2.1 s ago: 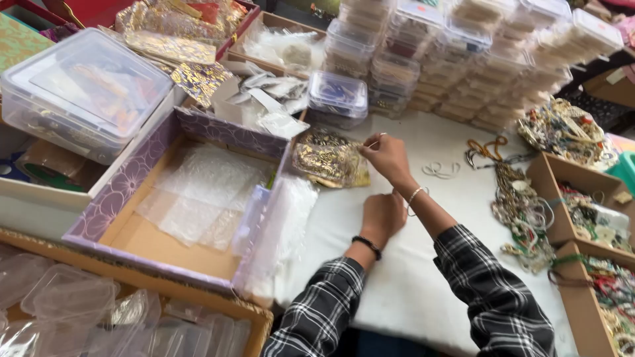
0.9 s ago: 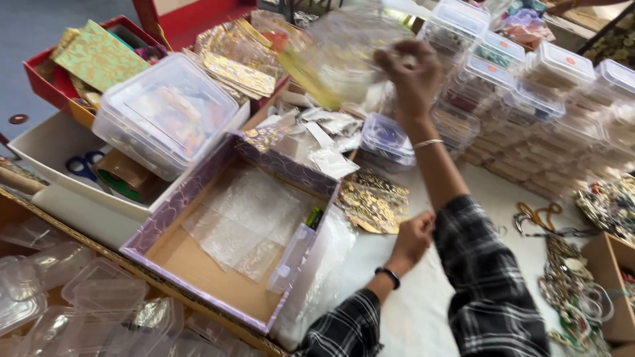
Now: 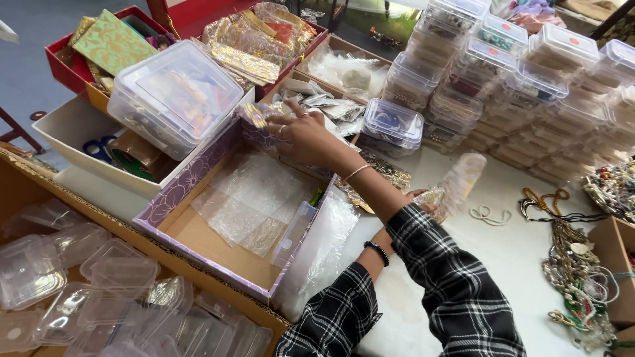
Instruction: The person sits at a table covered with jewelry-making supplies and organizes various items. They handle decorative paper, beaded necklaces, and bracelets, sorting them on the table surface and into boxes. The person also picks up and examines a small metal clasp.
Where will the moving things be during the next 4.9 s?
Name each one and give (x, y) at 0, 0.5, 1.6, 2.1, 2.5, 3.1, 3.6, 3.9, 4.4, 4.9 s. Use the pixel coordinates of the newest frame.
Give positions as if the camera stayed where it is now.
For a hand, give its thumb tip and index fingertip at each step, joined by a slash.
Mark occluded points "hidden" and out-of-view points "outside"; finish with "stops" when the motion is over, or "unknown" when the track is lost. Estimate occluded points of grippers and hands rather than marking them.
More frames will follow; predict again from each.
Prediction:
sheer white and gold pouch: (451, 188) hidden (453, 197) (452, 198) (458, 192) (457, 193) (456, 181) (449, 185) (430, 192) (433, 191)
small purple and gold pouch: (258, 121) (427, 196) (389, 238) stops
green tassel necklace: (577, 300) (577, 300) (577, 300) (577, 300) (577, 300) (550, 281) (527, 264) (563, 284) (513, 267) (511, 267)
brown and white beaded necklace: hidden hidden hidden hidden hidden hidden hidden (487, 267) (538, 259) (541, 265)
left hand: (415, 197)/(424, 194) (422, 185)/(429, 181) (447, 207)/(456, 207) (451, 221)/(460, 215) (438, 215)/(432, 204) (440, 227)/(446, 221) (435, 199)/(435, 194) (443, 223)/(449, 227) (434, 227)/(451, 206) (436, 225)/(449, 209)
right hand: (275, 152)/(267, 132) (446, 174)/(446, 166) (461, 233)/(471, 211) (459, 231)/(460, 223) (459, 230)/(463, 230) (536, 244)/(575, 233) (593, 244)/(597, 242) (484, 261)/(507, 225) (571, 256)/(577, 241) (521, 236)/(517, 232)

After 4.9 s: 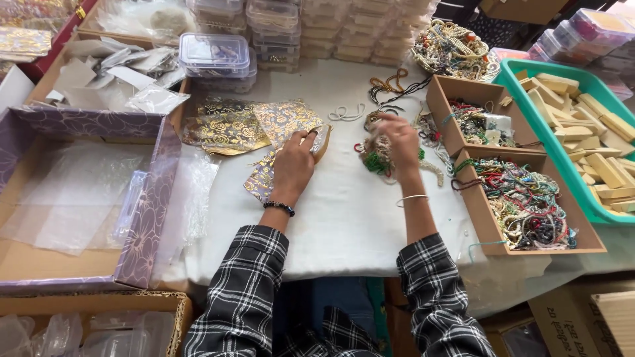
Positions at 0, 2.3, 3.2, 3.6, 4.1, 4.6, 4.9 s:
green tassel necklace: (376, 161) (382, 103) (340, 150) (373, 94) (333, 97) (326, 95) (318, 124)
brown and white beaded necklace: (382, 149) (413, 70) (357, 197) stops
left hand: (308, 154)/(313, 134) (321, 159)/(316, 133) (305, 147)/(295, 124) (309, 150)/(300, 124) (305, 147)/(309, 129) (313, 147)/(312, 130) (301, 148)/(306, 123)
right hand: (375, 132)/(372, 130) (430, 58)/(420, 51) (342, 147)/(335, 140) (378, 70)/(375, 56) (363, 55)/(360, 46) (357, 46)/(357, 40) (334, 96)/(333, 92)

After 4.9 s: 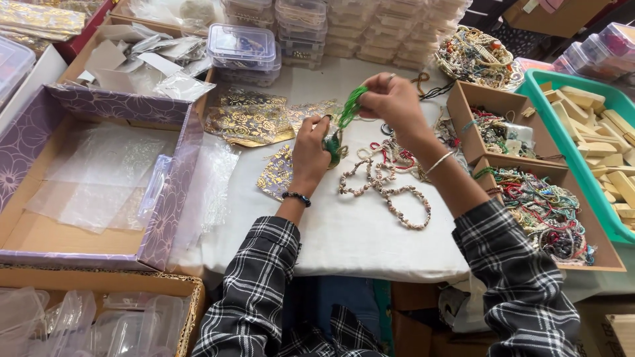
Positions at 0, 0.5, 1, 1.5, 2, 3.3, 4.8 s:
sheer white and gold pouch: (317, 117) (319, 116) (334, 124) (349, 124) (338, 141) (363, 136) (341, 165)
green tassel necklace: (343, 121) (332, 149) (338, 149) (334, 144) (319, 166) hidden (346, 174)
left hand: (321, 144)/(328, 119) (326, 143)/(333, 117) (328, 147)/(327, 142) (335, 118)/(327, 107) (316, 105)/(316, 97) (339, 149)/(356, 141) (314, 142)/(322, 123)
right hand: (361, 94)/(361, 90) (348, 151)/(331, 136) (361, 151)/(359, 144) (382, 123)/(381, 121) (355, 152)/(354, 147) (352, 157)/(353, 138) (376, 138)/(373, 137)

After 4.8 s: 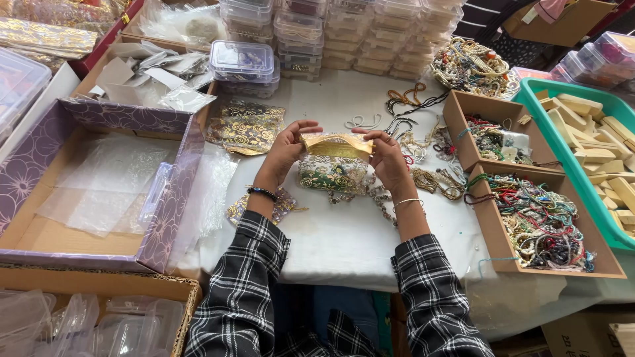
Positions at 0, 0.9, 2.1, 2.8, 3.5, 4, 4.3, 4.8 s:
sheer white and gold pouch: (335, 166) (347, 164) (330, 158) (271, 107) (254, 119) (251, 119) (252, 127) (252, 127)
small purple and gold pouch: (260, 207) (260, 207) (260, 207) (260, 207) (260, 207) (278, 199) (352, 134) (372, 129)
left hand: (310, 144)/(317, 126) (345, 182)/(345, 148) (342, 174)/(345, 166) (265, 117)/(270, 115) (224, 125)/(245, 110) (277, 125)/(256, 122) (332, 137)/(324, 137) (333, 153)/(334, 140)
right hand: (370, 139)/(367, 138) (365, 152)/(365, 150) (376, 151)/(367, 146) (374, 152)/(366, 148) (371, 150)/(365, 146) (292, 197)/(292, 185) (334, 153)/(334, 148) (339, 160)/(342, 149)

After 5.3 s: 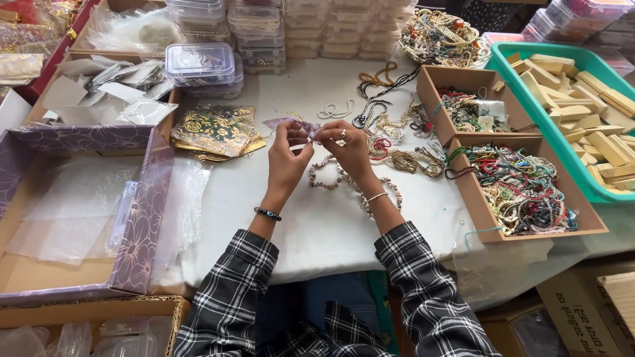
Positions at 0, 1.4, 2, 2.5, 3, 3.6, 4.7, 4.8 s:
small purple and gold pouch: (295, 129) (300, 147) (281, 157) (143, 58) outside hidden hidden hidden
red bead string: (378, 148) (360, 145) (380, 124) (359, 137) (360, 135) (355, 142) (346, 137) (347, 135)
left hand: (311, 144)/(300, 127) (324, 160)/(305, 127) (327, 160)/(312, 126) (222, 41)/(214, 19) outside outside (86, 58)/(59, 41) (197, 95)/(176, 80)
right hand: (320, 140)/(316, 134) (373, 146)/(380, 139) (394, 108)/(395, 104) (379, 114)/(380, 112) (372, 119)/(372, 118) (377, 141)/(374, 139) (360, 138)/(358, 135) (362, 134)/(360, 128)

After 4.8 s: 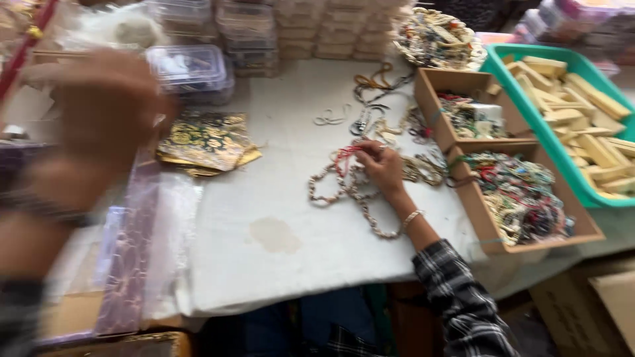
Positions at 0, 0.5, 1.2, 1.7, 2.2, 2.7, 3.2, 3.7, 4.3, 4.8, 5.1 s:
brown and white beaded necklace: (352, 193) (388, 176) (314, 190) (319, 196) (316, 223) (319, 218) (314, 216) stops
red bead string: (345, 158) (383, 146) (315, 160) (315, 160) (315, 160) (318, 165) (320, 167) (318, 165) (297, 146) stops
bronze multi-strand necklace: (424, 170) (424, 170) (424, 170) (372, 160) (410, 154) (410, 209) (393, 238) stops
cream pearl necklace: hidden hidden (383, 148) (384, 154) (374, 159) (374, 159) (374, 159) (374, 159) (374, 159) (364, 157) (368, 152)
thin cream bead string: hidden hidden (388, 127) (388, 127) (388, 127) (388, 127) (391, 128) (428, 122) (388, 126) stops
left hand: (186, 124)/(160, 107) (346, 170)/(350, 161) (261, 135)/(264, 136) (309, 163)/(311, 164) (348, 207)/(345, 217) (316, 181)/(316, 168) (315, 180)/(314, 174) (313, 175)/(312, 171) (295, 164)/(297, 152) (298, 167)/(299, 150) (285, 165)/(279, 155)
right hand: (358, 153)/(355, 146) (385, 151)/(390, 140) (329, 165)/(330, 159) (364, 170)/(374, 150) (433, 128)/(436, 126) (426, 124)/(409, 136) (397, 126)/(394, 126) (446, 125)/(448, 114) (400, 120)/(394, 121) (355, 160)/(367, 154) (367, 148)/(368, 149)

